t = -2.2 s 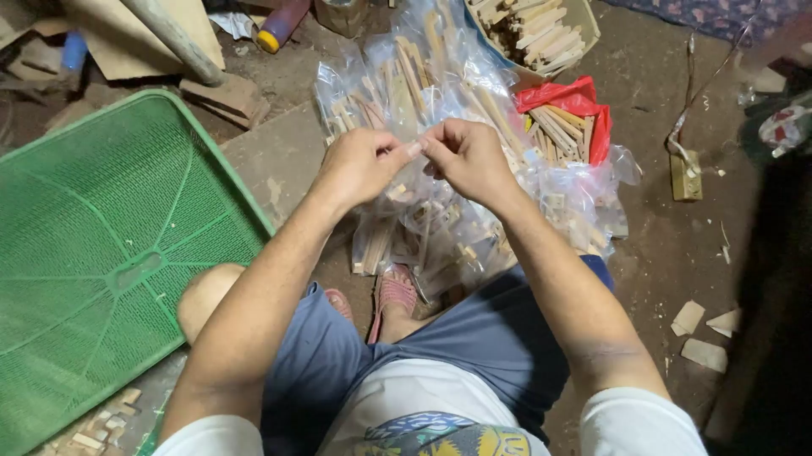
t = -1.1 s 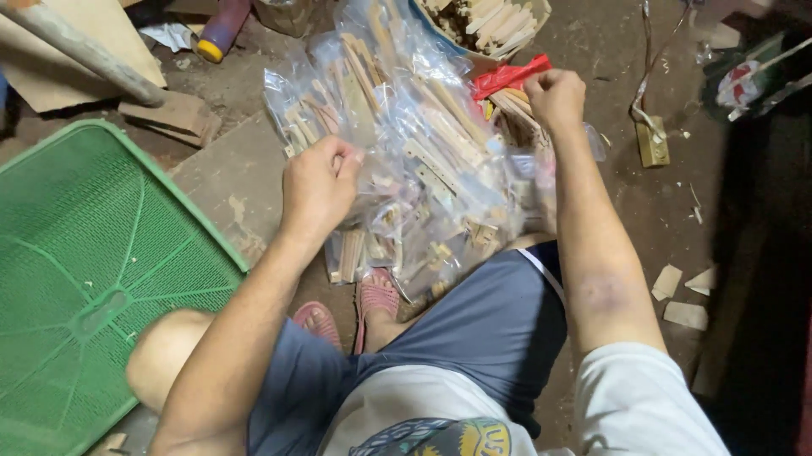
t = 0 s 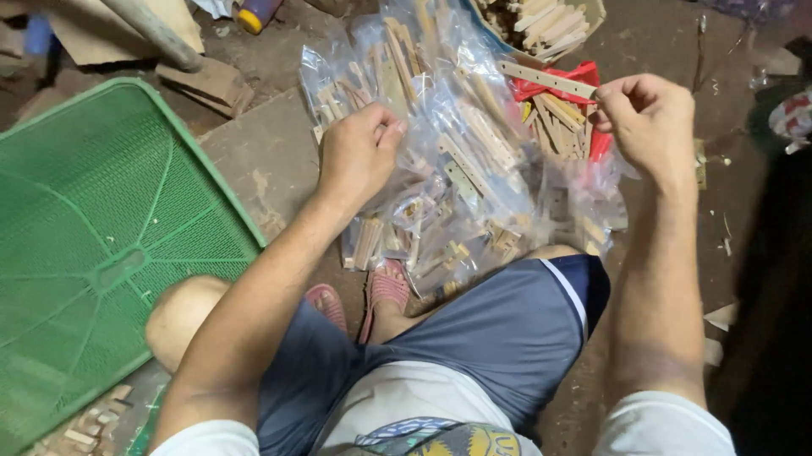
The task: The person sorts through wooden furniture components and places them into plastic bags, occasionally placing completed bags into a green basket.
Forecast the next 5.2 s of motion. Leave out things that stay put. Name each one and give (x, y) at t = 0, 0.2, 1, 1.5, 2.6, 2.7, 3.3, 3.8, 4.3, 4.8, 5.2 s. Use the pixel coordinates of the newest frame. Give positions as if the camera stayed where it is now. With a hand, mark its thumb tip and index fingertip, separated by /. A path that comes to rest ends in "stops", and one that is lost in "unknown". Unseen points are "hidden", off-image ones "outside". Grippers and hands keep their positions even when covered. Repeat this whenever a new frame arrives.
clear plastic bag of wooden parts: (409, 165) (403, 169) (402, 177) (400, 179) (411, 159) (410, 157) (403, 166) (397, 170) (390, 181) (401, 143) (393, 138)
wooden strip with several holes: (549, 81) (465, 126) (429, 142) hidden hidden hidden hidden hidden hidden hidden hidden
pale drilled wooden strip: hidden hidden hidden hidden (563, 111) (559, 111) (473, 108) (443, 130) hidden hidden hidden
left hand: (397, 130)/(393, 133) (391, 131)/(391, 137) (399, 126)/(398, 135) (400, 131)/(396, 143) (397, 127)/(400, 127) (396, 126)/(399, 126) (389, 129)/(389, 136) (376, 129)/(378, 135) (382, 132)/(385, 136) (375, 124)/(379, 124) (378, 106)/(380, 104)
right hand: (607, 94)/(602, 101) (537, 117)/(542, 119) (466, 137)/(472, 125) (423, 165)/(417, 151) (572, 133)/(580, 129) (571, 129)/(575, 127) (541, 101)/(544, 91) (500, 117)/(507, 107) (406, 163)/(413, 163) (439, 98)/(441, 91) (554, 36)/(563, 53)

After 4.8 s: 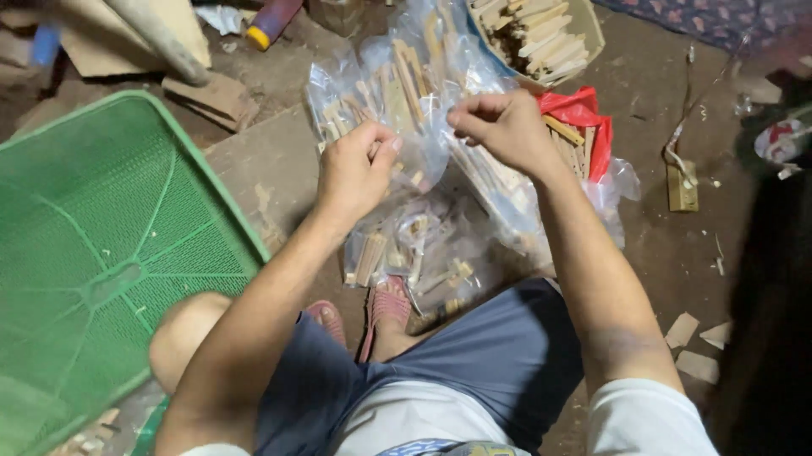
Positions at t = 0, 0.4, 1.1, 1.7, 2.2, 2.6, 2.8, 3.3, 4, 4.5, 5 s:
clear plastic bag of wooden parts: (416, 165) (409, 160) (408, 149) (396, 172) (400, 158) (411, 151) (412, 147) (404, 157) (383, 159) (328, 147) (319, 143)
plain wooden stick: hidden hidden (571, 39) (427, 143) hidden hidden hidden hidden hidden hidden hidden
plain wooden stick: hidden hidden hidden hidden hidden hidden (555, 59) (470, 101) hidden hidden hidden
left hand: (392, 145)/(395, 146) (396, 129)/(398, 128) (390, 121)/(395, 121) (395, 129)/(398, 128) (385, 120)/(391, 121) (399, 112)/(403, 115) (399, 110)/(402, 112) (391, 116)/(391, 124) (365, 112)/(365, 121) (284, 98)/(290, 97) (300, 146)/(307, 161)
right hand: (453, 124)/(455, 117) (555, 69)/(563, 85) (582, 58)/(580, 65) (415, 150)/(422, 145) (512, 65)/(512, 67) (524, 77)/(543, 92) (544, 78)/(561, 89) (518, 114)/(530, 99) (421, 113)/(417, 79) (325, 165)/(348, 173) (328, 124)/(331, 139)

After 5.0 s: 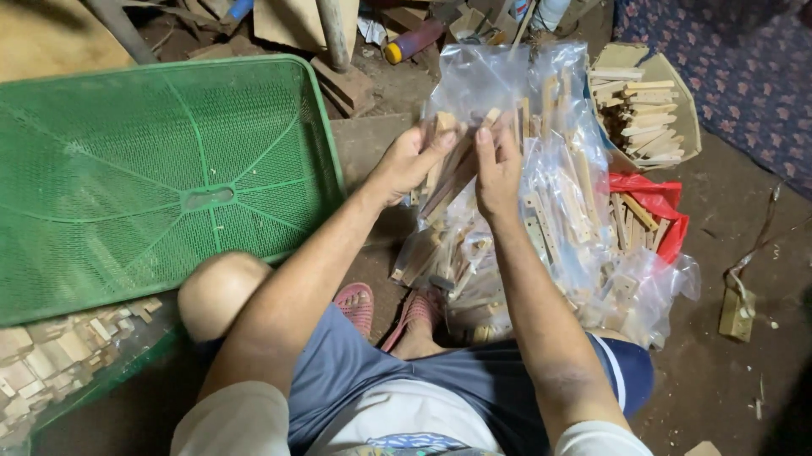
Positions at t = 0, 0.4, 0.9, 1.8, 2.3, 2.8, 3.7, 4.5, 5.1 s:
clear plastic bag of wooden parts: (467, 137) (451, 140) (454, 136) (419, 136) (405, 145) (308, 170) (165, 165) (89, 149) (91, 143)
left hand: (453, 133)/(447, 149) (438, 125)/(447, 134) (454, 179)/(439, 118) (446, 140)/(424, 119) (420, 157)/(415, 129) (331, 169)/(331, 137) (158, 155)/(160, 140) (50, 157)/(50, 152) (129, 143)/(128, 146)
right hand: (482, 124)/(477, 138) (462, 127)/(472, 123) (461, 91)/(470, 130) (442, 182)/(453, 151) (404, 179)/(415, 156) (342, 147)/(351, 136) (193, 188)/(186, 170) (276, 190)/(275, 182) (281, 194)/(289, 186)

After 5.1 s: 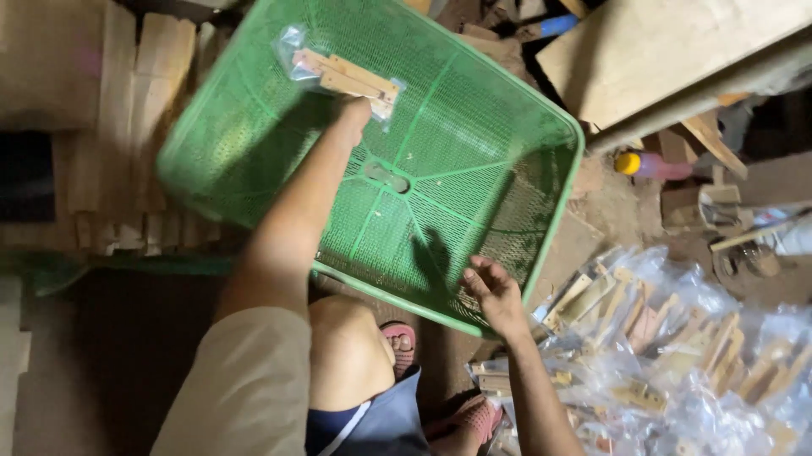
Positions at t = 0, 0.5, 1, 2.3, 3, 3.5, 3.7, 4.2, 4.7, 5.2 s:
clear plastic bag of wooden parts: (340, 76) (380, 116) stops
clear plastic bag of wooden parts: hidden hidden hidden outside (736, 442) outside outside outside (699, 450) outside
left hand: (366, 97)/(359, 94) (601, 280)/(593, 260) (675, 430)/(671, 409) outside outside/(764, 437) outside/(721, 443) (705, 449)/(723, 443) outside/(697, 416) (694, 420)/(688, 407) (719, 420)/(717, 412)
right hand: (467, 272)/(473, 262) (598, 356)/(606, 344) outside outside (668, 454)/(675, 452) outside outside outside outside outside

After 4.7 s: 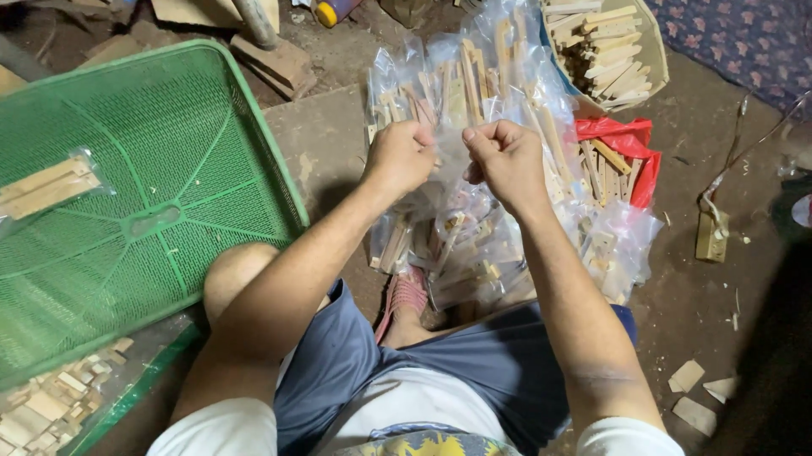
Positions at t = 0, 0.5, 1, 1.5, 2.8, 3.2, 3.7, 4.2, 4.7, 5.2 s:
clear plastic bag of wooden parts: (444, 165) (439, 163) (441, 162) (437, 167) (467, 165) (465, 171) (459, 179) (459, 186) (466, 181) (473, 176)
yellowish wooden strip: (610, 156) (610, 156) (610, 156) (610, 156) (619, 153) (523, 139) (496, 156) hidden hidden hidden
left hand: (430, 149)/(426, 145) (416, 137)/(421, 132) (415, 146)/(423, 138) (419, 153)/(411, 144) (454, 140)/(448, 144) (454, 141)/(448, 152) (453, 141)/(450, 151) (466, 137)/(466, 142) (460, 147)/(459, 146) (463, 139)/(464, 139)
right hand: (468, 131)/(472, 143) (467, 134)/(469, 139) (471, 131)/(469, 134) (461, 141)/(459, 142) (653, 160)/(656, 166) (572, 127)/(582, 111) (535, 129)/(538, 128) (471, 181)/(473, 167) (494, 160)/(491, 145) (592, 196)/(595, 186)

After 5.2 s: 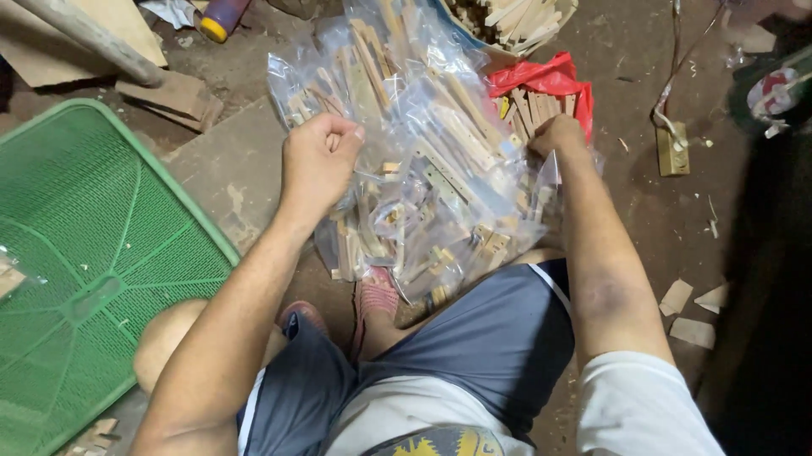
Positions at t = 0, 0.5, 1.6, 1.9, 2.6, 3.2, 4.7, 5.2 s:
clear plastic bag of wooden parts: (381, 171) (375, 170) (363, 165) (366, 148) (365, 132) (366, 145) (353, 132) (355, 152)
plain wooden stick: hidden hidden hidden hidden outside (407, 82) hidden hidden
left hand: (357, 136)/(359, 135) (358, 130)/(359, 129) (343, 112)/(346, 113) (340, 103)/(346, 106) (341, 93)/(348, 97) (339, 103)/(344, 110) (326, 97)/(332, 103) (340, 97)/(345, 96)
right hand: (534, 143)/(536, 132) (557, 122)/(561, 119) (366, 137)/(363, 131) (502, 15)/(505, 12) outside/(517, 3) (457, 80)/(455, 64) outside (338, 121)/(345, 111)

